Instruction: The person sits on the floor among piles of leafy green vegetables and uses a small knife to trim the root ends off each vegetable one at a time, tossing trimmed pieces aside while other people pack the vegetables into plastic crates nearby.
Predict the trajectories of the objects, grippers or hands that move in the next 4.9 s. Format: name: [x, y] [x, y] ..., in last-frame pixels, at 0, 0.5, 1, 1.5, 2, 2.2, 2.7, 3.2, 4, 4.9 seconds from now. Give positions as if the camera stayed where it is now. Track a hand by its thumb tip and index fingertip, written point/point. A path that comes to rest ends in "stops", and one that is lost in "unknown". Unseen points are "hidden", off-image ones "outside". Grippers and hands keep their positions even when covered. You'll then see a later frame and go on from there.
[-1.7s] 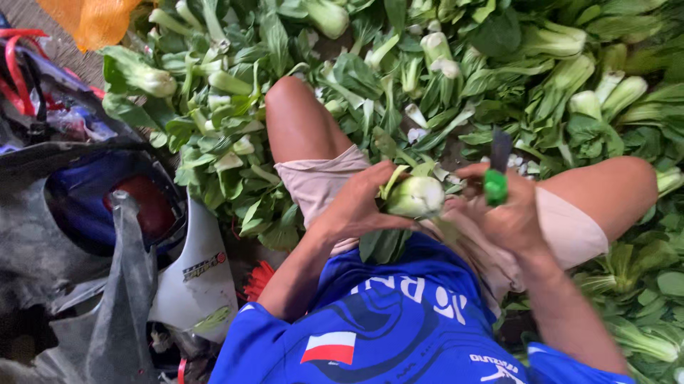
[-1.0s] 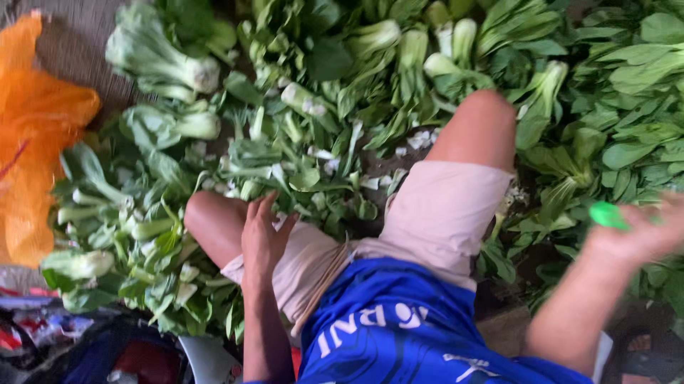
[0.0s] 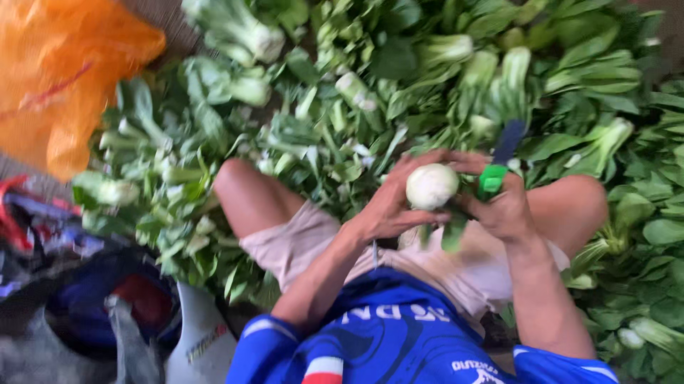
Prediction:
green-handled knife: [497, 169] [396, 197] [440, 183] [673, 274] [540, 95] [531, 100] [523, 125] [488, 85] [395, 187] [636, 281]
bok choy head: [432, 192] [367, 187] [397, 198] [658, 213] [658, 213] [658, 213] [658, 213] [658, 213] hidden hidden
loose bok choy stalk: hidden hidden hidden hidden hidden hidden [451, 117] [214, 178] hidden hidden
bok choy head: [514, 80] [514, 80] [514, 80] [514, 80] [514, 80] [514, 80] [514, 80] [514, 80] [372, 174] [524, 218]
left hand: [437, 217]/[431, 155] [356, 206]/[342, 167] [377, 226]/[370, 186] [356, 221]/[352, 195] [358, 231]/[354, 211] [384, 221]/[383, 201] [381, 203]/[376, 177] [232, 201]/[235, 183] [364, 208]/[335, 159] [378, 250]/[373, 208]
right hand: [454, 196]/[460, 165] [395, 218]/[403, 192] [410, 215]/[419, 189] [650, 240]/[658, 231] [507, 90]/[514, 98] [504, 92]/[518, 90] [465, 142]/[465, 132] [453, 93]/[481, 93] [410, 196]/[407, 176] [601, 278]/[590, 259]

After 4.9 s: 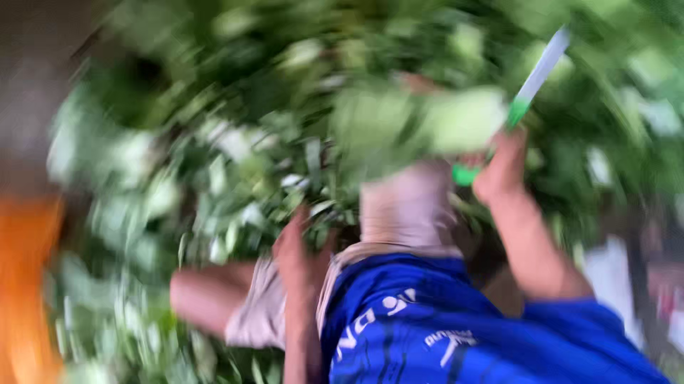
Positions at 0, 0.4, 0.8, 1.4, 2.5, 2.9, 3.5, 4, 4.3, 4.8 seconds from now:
green-handled knife: [518, 109] [566, 93] [355, 52] [352, 161] [322, 180] [324, 111] [326, 90] [332, 167] [323, 183] [330, 197]
bok choy head: [324, 59] [324, 59] [339, 55] [298, 158] [322, 204] [316, 207] [327, 190] [323, 203] [311, 218] [300, 212]
small bok choy head: hidden hidden hidden hidden hidden hidden [313, 120] [309, 169] [294, 184] [293, 191]
left hand: [334, 235]/[301, 206] [310, 234]/[291, 210] [315, 238]/[296, 222] [327, 155]/[304, 143] [337, 222]/[310, 195] [336, 210]/[306, 195] [328, 195]/[293, 157] [314, 208]/[288, 181] [305, 218]/[274, 201] [317, 216]/[301, 201]
right hand: [495, 125]/[482, 118] [525, 95]/[527, 83] [337, 65]/[354, 48] [337, 171]/[332, 149] [326, 212]/[311, 182] [319, 129]/[308, 120] [325, 128]/[322, 103] [345, 169]/[333, 144] [341, 177]/[321, 160] [331, 233]/[320, 206]

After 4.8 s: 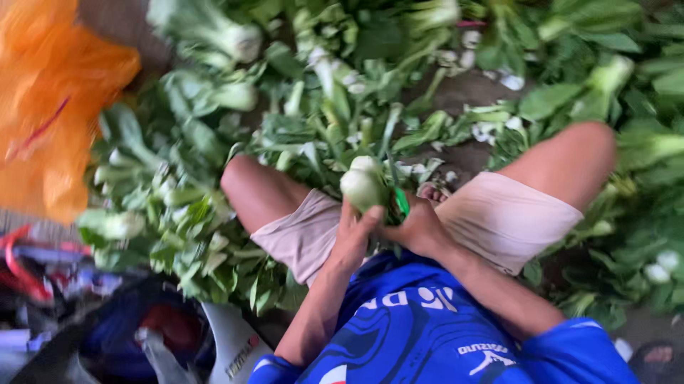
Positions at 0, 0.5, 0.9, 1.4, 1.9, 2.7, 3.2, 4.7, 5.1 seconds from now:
green-handled knife: [400, 194] outside [442, 112] [426, 174] [389, 179] [420, 107] [335, 62] [408, 169] [572, 224]
small bok choy sprig: [425, 130] [425, 130] [417, 134] [368, 153] [355, 173] [336, 220] [341, 235] [354, 204] [321, 188]
bok choy head: [344, 77] [344, 77] [344, 77] [344, 77] [344, 77] [344, 77] [327, 69] [387, 183] [476, 213]
left hand: [381, 207]/[368, 181] [398, 213]/[387, 185] [388, 209]/[383, 194] [386, 181]/[372, 164] [366, 192]/[354, 183] [354, 227]/[328, 220] [359, 224]/[363, 223] [382, 218]/[360, 175] [332, 194]/[326, 176]
right hand: [385, 229]/[385, 197] [677, 23]/[645, 34] [410, 116]/[426, 121] [400, 188]/[416, 172] [399, 188]/[405, 176] [420, 117]/[424, 112] [326, 71]/[328, 50] [393, 199]/[387, 165] [536, 231]/[538, 219]

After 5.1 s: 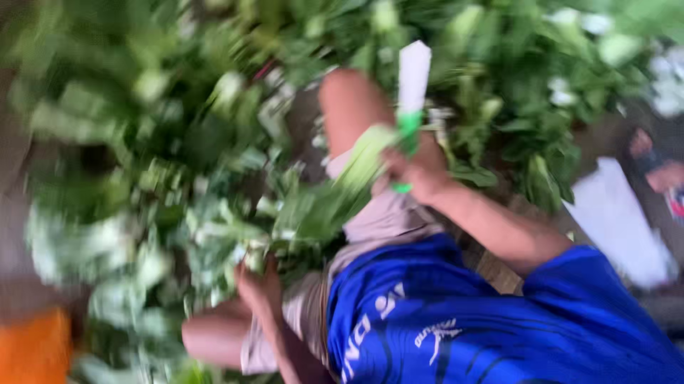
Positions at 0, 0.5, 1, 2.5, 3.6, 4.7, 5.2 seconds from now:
green-handled knife: [409, 123] [359, 207] outside [271, 143] outside [335, 82] [329, 143]
small bok choy sprig: [254, 259] [355, 227] hidden hidden hidden hidden hidden
large bok choy head: hidden hidden hidden hidden hidden [286, 123] [271, 172]
left hand: [268, 255]/[252, 247] [359, 240]/[346, 225] [328, 234]/[313, 216] [306, 220]/[251, 215] [296, 239]/[261, 226] [318, 129]/[276, 104] [287, 197]/[249, 172]
right hand: [392, 150]/[391, 140] [370, 228]/[357, 202] outside [276, 147]/[280, 134] outside [326, 134]/[303, 100] [318, 186]/[309, 149]

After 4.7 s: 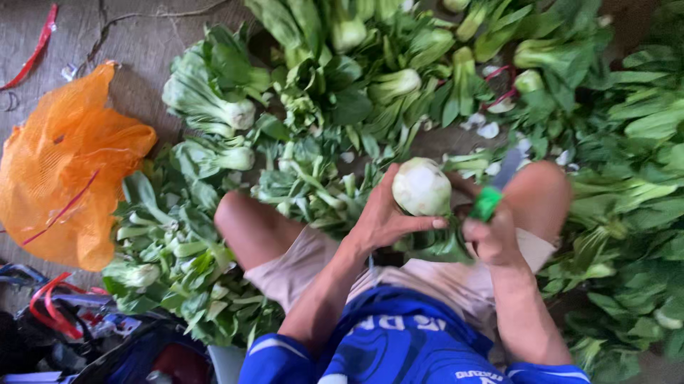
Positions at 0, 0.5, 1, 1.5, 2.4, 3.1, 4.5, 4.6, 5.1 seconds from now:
green-handled knife: [489, 197] [440, 238] [436, 196] [632, 327] [438, 156] [423, 206] [455, 183] [456, 198] [423, 226]
large bok choy head: [421, 192] [372, 201] [372, 218] hidden hidden hidden hidden hidden hidden
bok choy head: [395, 85] [395, 85] [395, 85] [398, 85] [380, 183] [359, 218] hidden hidden hidden
bok choy head: hidden hidden hidden hidden hidden hidden [407, 184] [408, 202] [390, 214]
left hand: [443, 225]/[426, 168] [367, 229]/[357, 188] [387, 240]/[370, 206] [418, 115]/[409, 85] [390, 210]/[382, 171] [370, 235]/[355, 208] [366, 232]/[371, 221] [374, 240]/[347, 206] [395, 233]/[376, 198]
right hand: [444, 229]/[449, 181] [401, 257]/[419, 225] [429, 211]/[433, 194] [676, 314]/[675, 296] [413, 185]/[417, 166] [430, 217]/[437, 203] [400, 203]/[411, 176] [405, 222]/[416, 187] [418, 234]/[429, 221]

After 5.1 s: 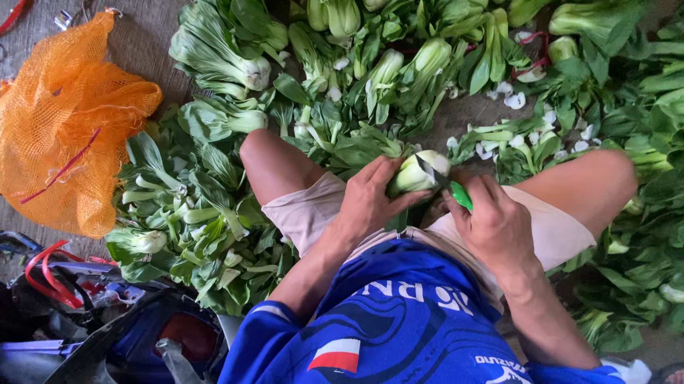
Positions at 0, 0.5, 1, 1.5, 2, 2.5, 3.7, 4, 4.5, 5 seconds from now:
green-handled knife: [453, 188] [472, 196] outside [550, 206] [568, 195] outside [653, 256] [558, 198] [495, 161] [475, 188]
bok choy head: [417, 176] [421, 196] hidden hidden hidden hidden hidden hidden hidden hidden
bok choy head: hidden hidden hidden [439, 179] [494, 195] hidden hidden hidden hidden hidden
small bok choy head: hidden hidden hidden [416, 155] [338, 156] [405, 167] hidden hidden hidden hidden
bok choy head: [384, 77] [384, 77] [384, 77] [384, 77] [384, 77] [384, 77] [384, 77] [392, 96] [453, 165] [442, 193]
left hand: [422, 196]/[403, 160] [418, 222]/[405, 191] [380, 188]/[394, 146] [428, 192]/[410, 138] [373, 149]/[347, 133] [420, 190]/[415, 158] [395, 98]/[379, 80] [397, 98]/[392, 94] [437, 202]/[434, 144] [432, 215]/[429, 171]
right hand: [447, 196]/[460, 183] [441, 213]/[445, 194] outside [512, 204]/[517, 189] [493, 201]/[522, 180] outside [605, 240]/[615, 229] [521, 199]/[523, 187] [439, 179]/[466, 152] [451, 215]/[468, 175]

